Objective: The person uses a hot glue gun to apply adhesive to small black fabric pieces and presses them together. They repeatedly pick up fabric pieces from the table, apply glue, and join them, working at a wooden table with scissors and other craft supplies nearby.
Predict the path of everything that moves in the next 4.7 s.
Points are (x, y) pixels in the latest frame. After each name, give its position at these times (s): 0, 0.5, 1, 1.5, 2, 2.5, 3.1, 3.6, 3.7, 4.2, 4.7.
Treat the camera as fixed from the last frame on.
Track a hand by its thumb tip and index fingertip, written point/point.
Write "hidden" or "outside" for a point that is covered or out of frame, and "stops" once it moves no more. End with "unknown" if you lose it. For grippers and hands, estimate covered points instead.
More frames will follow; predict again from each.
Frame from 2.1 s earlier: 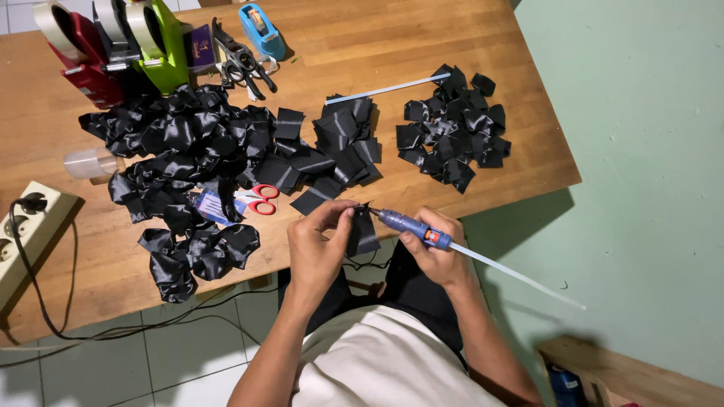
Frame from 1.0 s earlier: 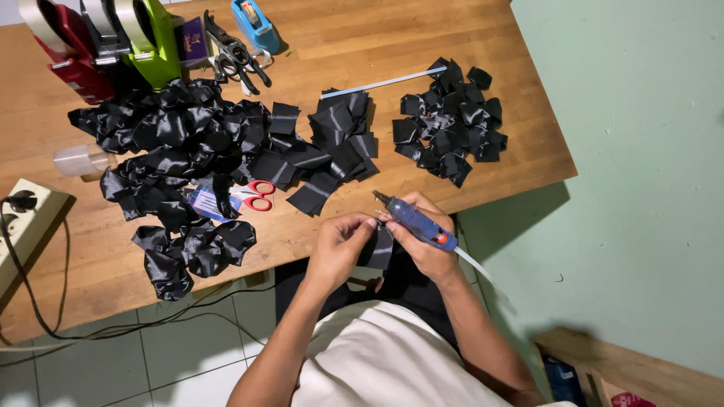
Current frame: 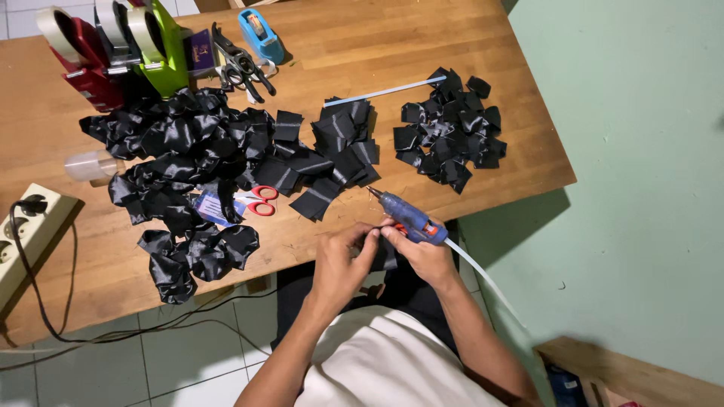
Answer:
blue hot glue gun: (412, 217) (403, 217) (402, 214) (425, 206) (419, 207) (420, 231) (411, 235) (436, 216) (433, 217) (430, 215) (426, 213)
small black fabric piece: (385, 251) (380, 253) (383, 253) (383, 247) (377, 226) (354, 201) (352, 196) (364, 200) (369, 204) (379, 212) (379, 213)
left hand: (375, 233)/(383, 237) (373, 234)/(374, 234) (374, 234)/(374, 237) (371, 228)/(371, 229) (357, 221)/(362, 220) (348, 208)/(348, 211) (347, 205)/(347, 211) (357, 211)/(358, 211) (362, 216)/(365, 216) (378, 224)/(381, 223) (383, 222)/(388, 222)
right hand: (382, 227)/(384, 221) (381, 236)/(383, 225) (382, 236)/(384, 227) (394, 220)/(396, 215) (387, 225)/(392, 208) (414, 233)/(402, 231) (402, 239)/(407, 244) (404, 226)/(401, 213) (399, 225)/(401, 207) (392, 224)/(397, 217) (398, 220)/(402, 216)

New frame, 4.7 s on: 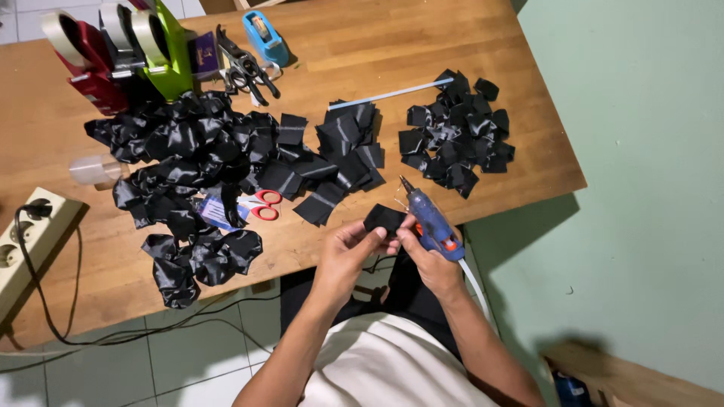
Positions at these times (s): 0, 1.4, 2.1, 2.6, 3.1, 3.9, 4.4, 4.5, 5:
blue hot glue gun: (433, 222) (426, 207) (430, 209) (428, 207) (427, 222) (419, 222) (431, 228) (432, 227) (425, 210)
small black fabric piece: (385, 220) (383, 218) (387, 217) (387, 217) (368, 209) (367, 208) (379, 209) (380, 210) (387, 212)
left hand: (388, 230)/(394, 230) (382, 230)/(378, 232) (385, 232)/(382, 230) (376, 224)/(374, 226) (353, 215)/(354, 207) (350, 215)/(356, 208) (377, 228)/(375, 222) (382, 229)/(383, 222) (389, 231)/(393, 223)
right hand: (404, 228)/(408, 224) (401, 218)/(402, 215) (399, 219)/(405, 214) (397, 216)/(402, 211) (421, 227)/(410, 216) (406, 223)/(411, 224) (394, 231)/(398, 225) (398, 227)/(399, 223) (394, 222)/(399, 212)

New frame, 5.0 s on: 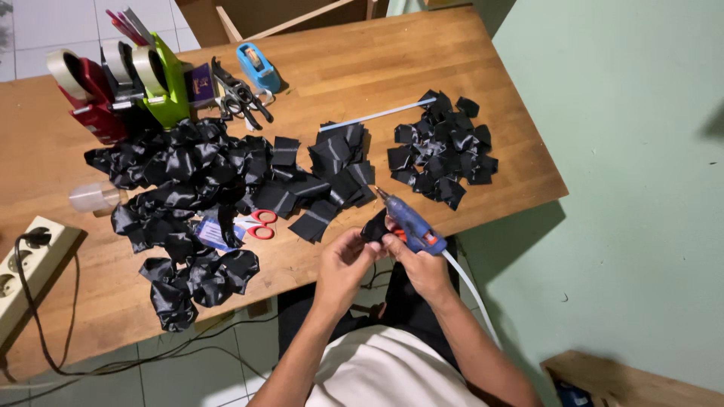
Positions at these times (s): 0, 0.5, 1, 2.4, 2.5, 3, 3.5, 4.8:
blue hot glue gun: (413, 224) (415, 225) (451, 203) (461, 210) (459, 211) (426, 225) (417, 233) (425, 232)
small black fabric piece: (377, 227) (371, 228) (424, 189) hidden hidden hidden hidden hidden
small black fabric piece: hidden hidden hidden (288, 225) (284, 217) (360, 241) (352, 249) (353, 244)
left hand: (379, 245)/(382, 238) (374, 241)/(364, 229) (353, 236)/(355, 230) (288, 227)/(282, 226) (279, 229)/(277, 222) (353, 245)/(352, 231) (351, 245)/(349, 243) (361, 243)/(360, 236)
right hand: (383, 237)/(388, 227) (384, 235)/(388, 229) (429, 207)/(428, 207) (427, 221)/(431, 215) (428, 220)/(431, 215) (404, 235)/(394, 224) (395, 241)/(385, 237) (407, 250)/(395, 236)

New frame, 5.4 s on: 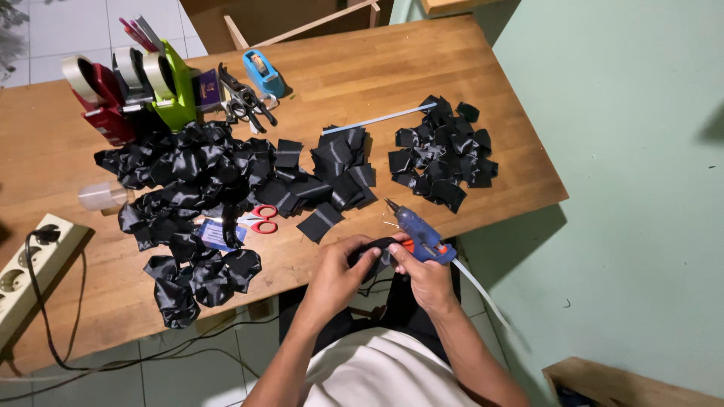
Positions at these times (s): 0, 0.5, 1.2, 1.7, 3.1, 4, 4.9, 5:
blue hot glue gun: (421, 234) (422, 246) (418, 251) (417, 238) (406, 246) (416, 230) (413, 249) (413, 249)
small black fabric piece: (377, 252) (376, 261) (369, 255) (377, 257) (356, 245) (380, 263) (375, 267) (375, 269)
left hand: (378, 251)/(381, 251) (365, 240)/(373, 260) (382, 254)/(378, 256) (377, 248)/(380, 255) (347, 228)/(353, 223) (374, 246)/(382, 243) stops
right hand: (390, 247)/(393, 237) (391, 252)/(388, 245) (392, 252)/(388, 245) (393, 242)/(392, 244) (393, 251)/(408, 255) (384, 237)/(385, 230) (384, 244)/(378, 244) (383, 245)/(378, 245)

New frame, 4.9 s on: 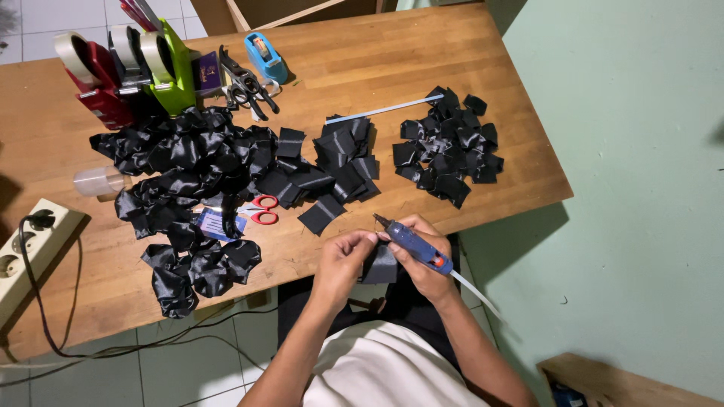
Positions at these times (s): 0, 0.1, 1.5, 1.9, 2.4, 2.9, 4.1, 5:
blue hot glue gun: (419, 246) (419, 246) (409, 230) (421, 229) (424, 225) (434, 227) (428, 234) (423, 231)
small black fabric piece: (379, 263) (379, 266) (383, 264) (387, 262) (388, 246) (372, 227) (362, 218) (377, 233)
left hand: (376, 240)/(385, 244) (380, 238)/(386, 242) (380, 244)/(382, 247) (380, 243)/(382, 248) (368, 240)/(367, 237) (364, 235)/(361, 237) (362, 229)/(361, 225) (382, 240)/(386, 241)
right hand: (389, 241)/(382, 240) (388, 242)/(382, 241) (386, 247)/(389, 241) (397, 247)/(399, 241) (394, 240)/(399, 227) (415, 233)/(411, 224) (400, 242)/(400, 228) (392, 237)/(394, 234)

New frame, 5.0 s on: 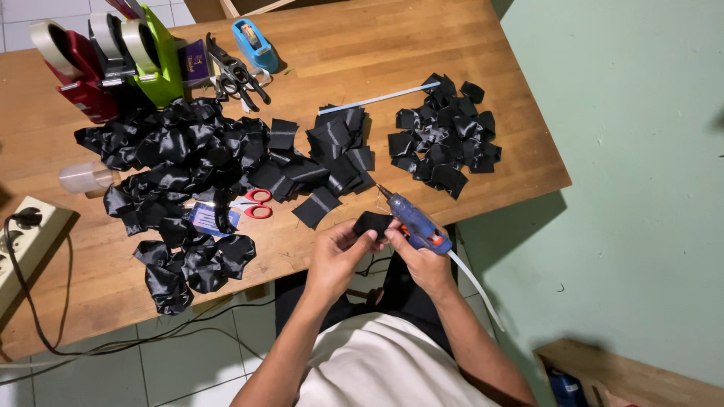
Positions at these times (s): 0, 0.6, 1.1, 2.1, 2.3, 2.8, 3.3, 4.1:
blue hot glue gun: (419, 223) (423, 208) (427, 211) (421, 222) (434, 226) (425, 237) stops
small black fabric piece: (372, 226) (380, 221) (364, 208) (358, 210) (364, 211) (359, 211) (365, 217) (381, 220)
left hand: (377, 233)/(381, 234) (386, 237)/(383, 234) (353, 221)/(353, 216) (350, 222)/(355, 212) (358, 223)/(362, 216) (352, 222)/(356, 211) (349, 228)/(356, 215) (380, 233)/(385, 227)
right hand: (387, 230)/(389, 227) (393, 219)/(395, 214) (420, 218)/(404, 217) (411, 223)/(403, 229) (400, 236)/(403, 222) (421, 241)/(417, 249) (417, 234)/(417, 239) (391, 229)/(397, 229)

